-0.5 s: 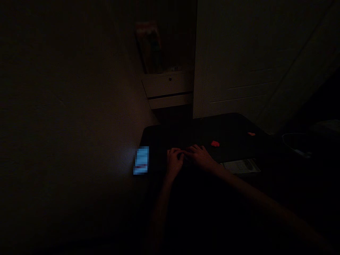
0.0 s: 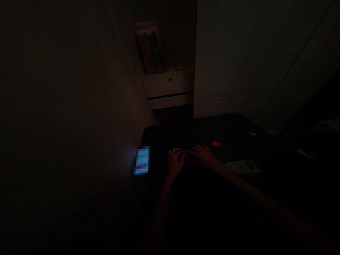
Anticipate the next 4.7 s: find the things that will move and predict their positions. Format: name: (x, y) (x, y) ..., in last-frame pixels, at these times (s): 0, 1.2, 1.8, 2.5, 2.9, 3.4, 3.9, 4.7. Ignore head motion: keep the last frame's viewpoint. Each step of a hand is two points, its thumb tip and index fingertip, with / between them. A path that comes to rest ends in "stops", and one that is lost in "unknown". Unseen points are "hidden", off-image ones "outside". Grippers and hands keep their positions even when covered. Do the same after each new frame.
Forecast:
right hand: (195, 158)/(186, 152) (192, 154)/(188, 149) (188, 153)/(184, 150) (187, 152)/(187, 151) (188, 151)/(186, 150) (190, 155)/(186, 154) (189, 157)/(186, 155) (190, 154)/(188, 152)

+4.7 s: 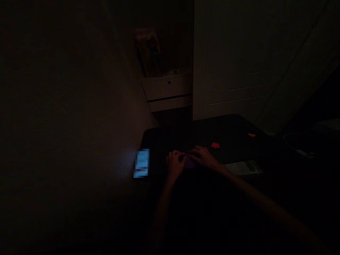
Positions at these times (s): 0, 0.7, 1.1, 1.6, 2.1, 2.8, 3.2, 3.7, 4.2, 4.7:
right hand: (190, 156)/(188, 154) (189, 156)/(187, 153) (189, 156)/(187, 153) (189, 155)/(188, 155) (189, 155)/(188, 154) (190, 155)/(188, 153) (191, 157)/(189, 155) (190, 159)/(188, 156) (196, 153)/(191, 148) (197, 158)/(191, 155)

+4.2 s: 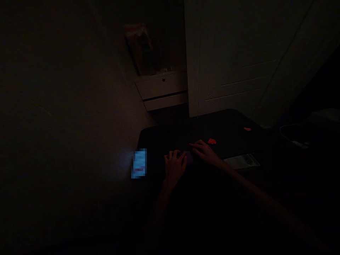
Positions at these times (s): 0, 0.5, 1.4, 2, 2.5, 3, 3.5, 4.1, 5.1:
purple origami paper: (190, 157) (190, 157) (189, 157) (184, 159) stops
left hand: (186, 158)/(187, 153) (186, 157)/(187, 152) (185, 155)/(184, 150) (182, 152)/(180, 151) (180, 151)/(178, 147) (179, 153)/(179, 149) stops
right hand: (193, 150)/(188, 145) (195, 155)/(189, 152) (195, 155)/(191, 152) (186, 152)/(184, 149) (182, 150)/(180, 147) (180, 152)/(179, 151) (180, 152)/(180, 152) (181, 152)/(180, 152) (184, 150)/(182, 147)

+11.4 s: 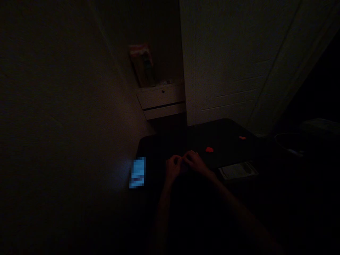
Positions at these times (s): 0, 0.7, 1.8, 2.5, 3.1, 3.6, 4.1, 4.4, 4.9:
purple origami paper: (184, 165) (182, 159) (180, 158) (180, 162) (181, 160) (180, 163) stops
right hand: (183, 158)/(183, 158) (185, 155)/(183, 151) (182, 156)/(181, 153) (181, 158)/(179, 156) (182, 156)/(181, 151) (182, 156)/(181, 155) (182, 156)/(180, 156) stops

